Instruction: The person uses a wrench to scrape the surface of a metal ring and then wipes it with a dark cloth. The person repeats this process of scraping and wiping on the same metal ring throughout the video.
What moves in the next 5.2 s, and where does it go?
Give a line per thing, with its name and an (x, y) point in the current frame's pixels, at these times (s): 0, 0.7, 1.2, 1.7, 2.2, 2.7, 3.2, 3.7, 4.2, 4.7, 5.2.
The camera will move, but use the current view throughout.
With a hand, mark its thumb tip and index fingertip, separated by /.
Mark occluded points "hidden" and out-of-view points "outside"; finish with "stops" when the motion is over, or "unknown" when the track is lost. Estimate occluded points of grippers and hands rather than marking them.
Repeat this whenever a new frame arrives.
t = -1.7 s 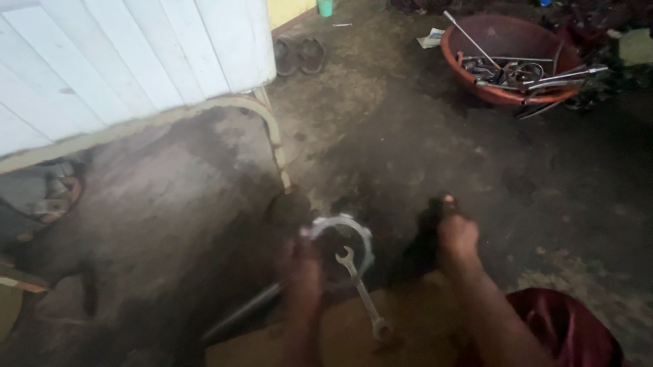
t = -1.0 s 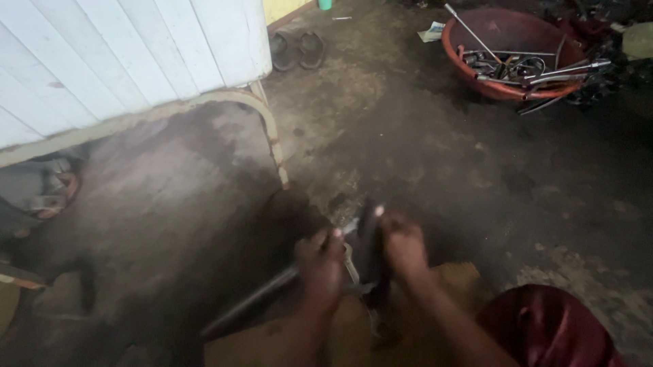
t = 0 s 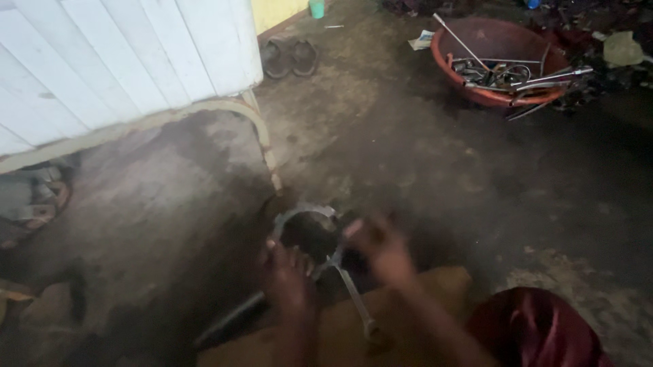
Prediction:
toothed metal ring: (307, 241) (304, 230) (349, 235) (326, 229) (331, 237) (366, 261) (367, 252) (344, 248) (341, 244) (339, 244) (327, 241)
dark cloth: (353, 245) (347, 251) (419, 223) (356, 241) (355, 233) (419, 206) (388, 224) (359, 239) (362, 236) (420, 195) (322, 259)
left hand: (274, 241)/(288, 245) (272, 247)/(291, 254) (299, 243)/(313, 241) (291, 243)/(309, 243) (322, 232)/(331, 245) (337, 239)/(342, 248) (356, 247)/(358, 256) (334, 239)/(342, 252) (323, 237)/(329, 247) (309, 235)/(323, 240) (293, 242)/(313, 235)
right hand: (367, 227)/(370, 217) (353, 241)/(358, 225) (409, 208)/(415, 203) (363, 234)/(366, 216) (372, 248)/(360, 222) (416, 204)/(410, 206) (386, 216)/(389, 222) (369, 231)/(367, 224) (376, 226)/(372, 224) (414, 203)/(407, 201) (326, 277)/(318, 260)

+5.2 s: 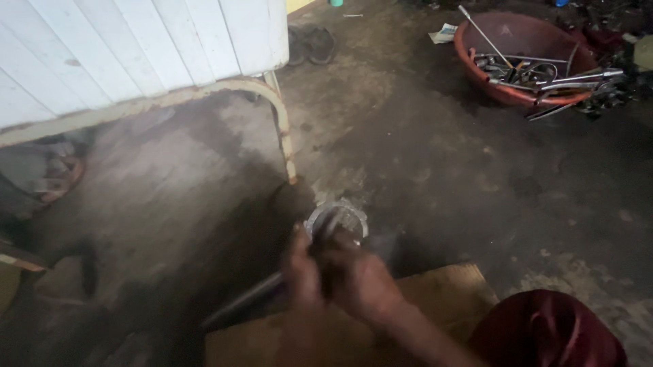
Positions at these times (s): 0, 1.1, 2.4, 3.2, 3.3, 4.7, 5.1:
toothed metal ring: (337, 232) (364, 222) (304, 216) (343, 215) (303, 197) (311, 244) (308, 244)
dark cloth: (333, 250) (365, 239) (349, 232) (403, 233) (378, 242) (376, 257) (361, 262)
left hand: (303, 232)/(323, 225) (337, 230)/(358, 221) (265, 230)/(291, 199) (299, 225)/(317, 215) (256, 217)/(279, 210) (333, 270)/(291, 225) (322, 274)/(293, 223)
right hand: (336, 268)/(328, 251) (362, 238)/(355, 226) (360, 241)/(363, 212) (402, 236)/(411, 216) (371, 261)/(373, 240) (370, 251)/(363, 247) (356, 264)/(353, 258)

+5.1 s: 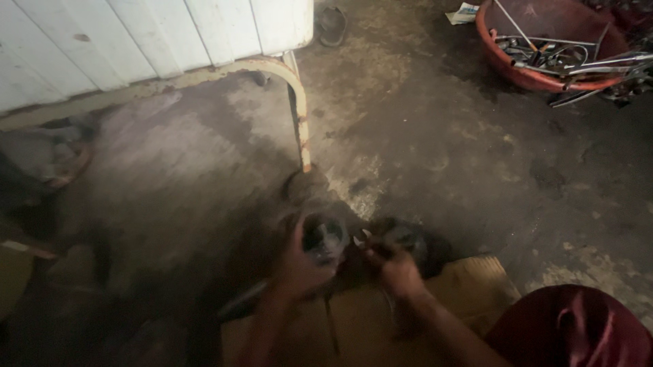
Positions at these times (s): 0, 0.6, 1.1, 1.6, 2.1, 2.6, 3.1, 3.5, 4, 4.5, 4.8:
toothed metal ring: (322, 236) (312, 239) (307, 244) (312, 247) (316, 247) (308, 242) (315, 248) (309, 242) (308, 242) (312, 246) (314, 243)
dark cloth: (375, 255) (353, 249) (348, 256) (343, 230) (351, 251) (339, 224) (347, 254) (343, 229) (341, 232) (344, 230) (350, 247)
left hand: (337, 267)/(306, 215) (339, 259)/(312, 219) (337, 259)/(313, 223) (338, 266)/(313, 229) (334, 263)/(315, 226) (330, 262)/(311, 223) (320, 263)/(313, 226) (321, 263)/(309, 230) (322, 264)/(319, 228) (327, 264)/(316, 229) (329, 264)/(313, 224)
right hand: (370, 257)/(366, 251) (345, 244)/(347, 240) (330, 237)/(344, 225) (335, 240)/(345, 230) (326, 236)/(333, 222) (338, 238)/(342, 229) (331, 238)/(337, 226) (332, 241)/(344, 237) (330, 238)/(339, 226) (325, 233)/(333, 219) (333, 235)/(339, 225)

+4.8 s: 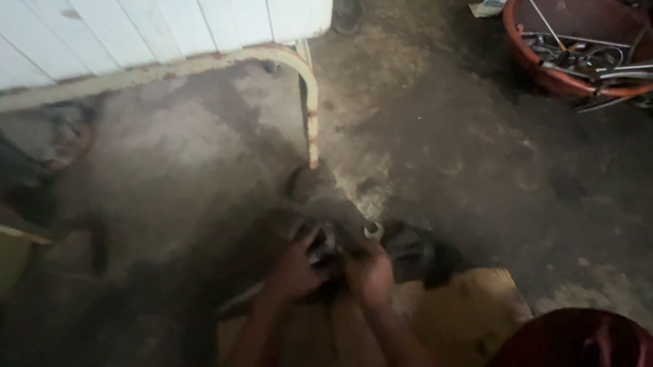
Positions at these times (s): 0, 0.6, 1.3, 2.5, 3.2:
dark cloth: (353, 251) (348, 238) (358, 240) (353, 252) (347, 235)
left hand: (331, 267)/(317, 224) (329, 266)/(314, 227) (325, 283)/(308, 226) (331, 278)/(306, 218) (328, 263)/(305, 220)
right hand: (337, 237)/(344, 228) (335, 241)/(345, 231) (349, 238)/(355, 235) (344, 250)/(344, 247) (337, 241)/(345, 227)

